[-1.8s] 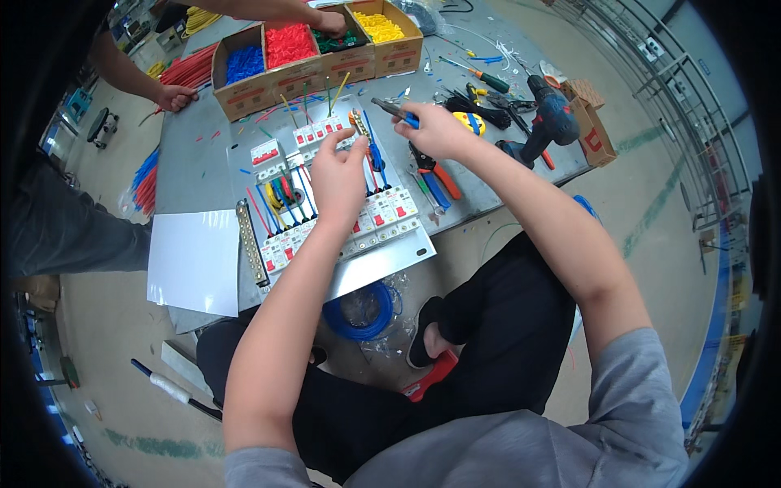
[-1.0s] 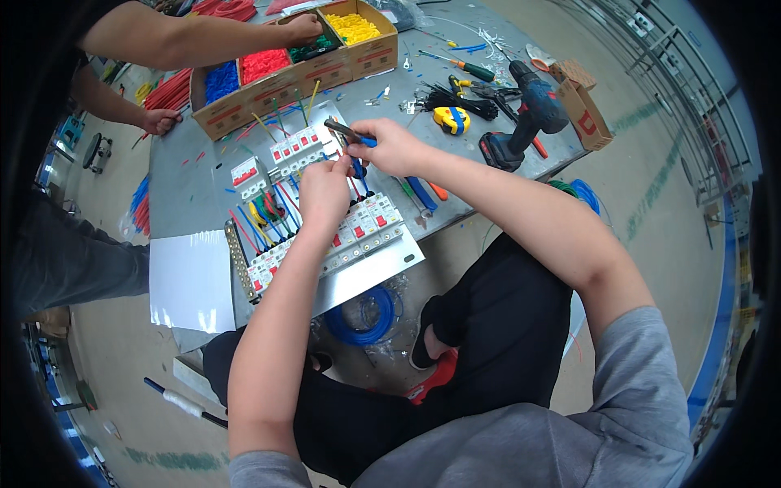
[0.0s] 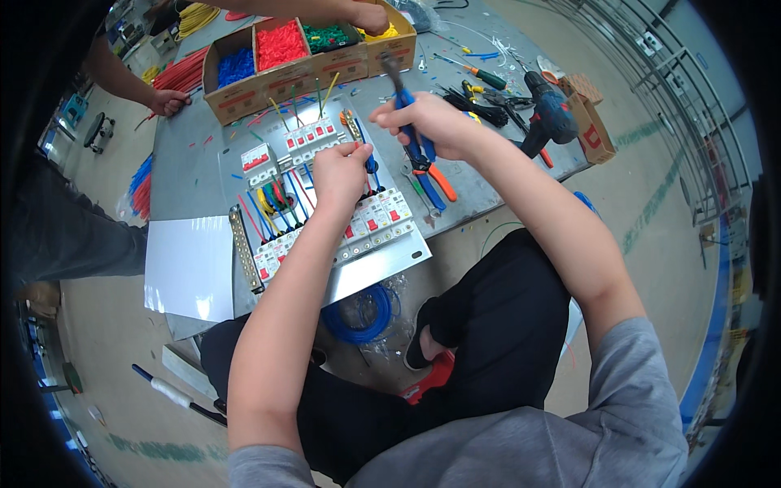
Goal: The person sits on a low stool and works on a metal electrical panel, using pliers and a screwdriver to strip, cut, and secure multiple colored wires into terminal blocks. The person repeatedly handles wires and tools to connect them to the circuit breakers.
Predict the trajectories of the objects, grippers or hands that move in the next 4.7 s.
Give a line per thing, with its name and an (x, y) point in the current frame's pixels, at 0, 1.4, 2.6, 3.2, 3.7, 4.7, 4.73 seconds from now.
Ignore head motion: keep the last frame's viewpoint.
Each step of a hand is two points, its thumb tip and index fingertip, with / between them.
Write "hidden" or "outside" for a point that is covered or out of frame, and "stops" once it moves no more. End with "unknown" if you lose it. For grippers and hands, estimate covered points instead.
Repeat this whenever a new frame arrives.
blue-handled pliers: (404, 98) (391, 125) (417, 111) (419, 150) hidden hidden hidden
left hand: (370, 147)/(371, 151) (370, 145)/(368, 141) (365, 143)/(361, 136) (219, 182)/(224, 198) (269, 211)/(249, 205) (285, 190)/(272, 181) (285, 188)/(273, 182)
right hand: (377, 113)/(375, 123) (424, 132)/(402, 106) (419, 127)/(434, 120) (423, 159)/(421, 146) (361, 160)/(363, 150) stops

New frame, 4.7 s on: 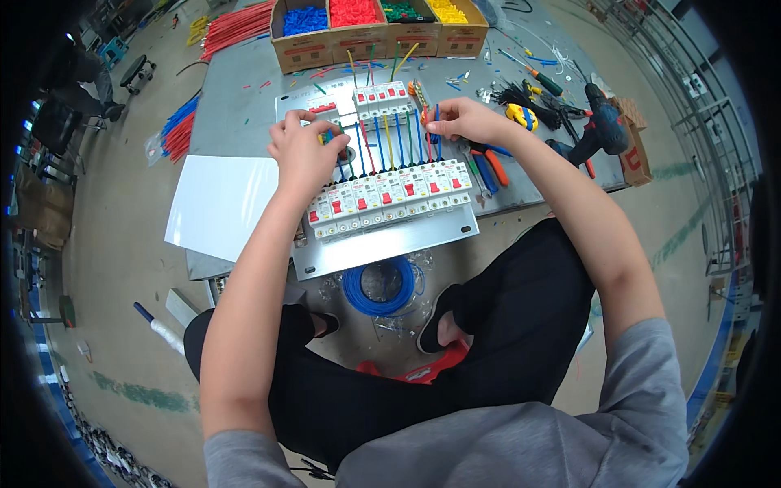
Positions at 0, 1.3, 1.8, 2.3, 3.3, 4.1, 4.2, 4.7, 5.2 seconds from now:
left hand: (346, 141)/(334, 134) (352, 134)/(342, 136) (351, 132)/(345, 132) (347, 129)/(339, 128) (339, 137)/(346, 145) (296, 111)/(307, 127) (288, 111)/(291, 123) (319, 151)/(320, 154) (316, 147)/(318, 147)
right hand: (426, 127)/(427, 128) (363, 147)/(369, 134) (362, 141)/(371, 132) (354, 136)/(361, 126) (485, 178)/(504, 162) (496, 164)/(509, 137) (503, 161)/(505, 129) (500, 159)/(496, 132) (499, 159)/(495, 132)

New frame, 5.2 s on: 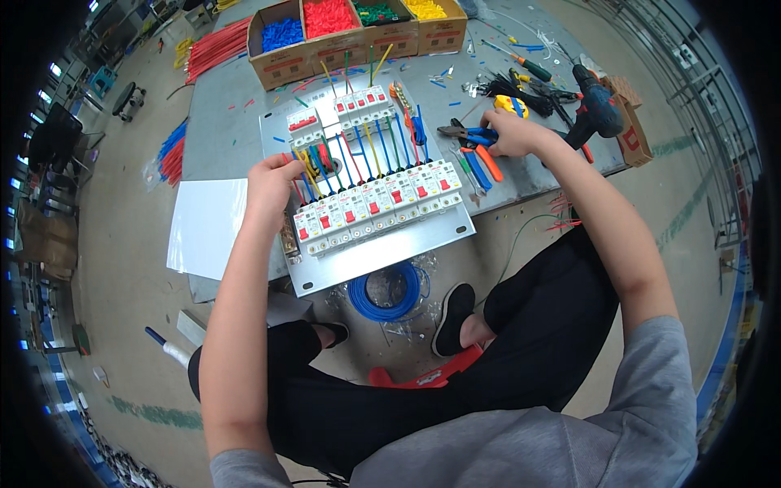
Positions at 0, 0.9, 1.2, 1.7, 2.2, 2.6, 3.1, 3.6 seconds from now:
left hand: (302, 162)/(305, 161) (316, 144)/(300, 143) (370, 175)/(358, 178) (427, 177)/(412, 152) (417, 185)/(410, 179) (435, 212)/(418, 165) stops
right hand: (492, 153)/(485, 126) (492, 155)/(486, 127) (490, 155)/(482, 126) (448, 109)/(422, 111) (419, 139)/(371, 136) (425, 140)/(375, 135) (423, 135)/(377, 136) (486, 157)/(487, 127)

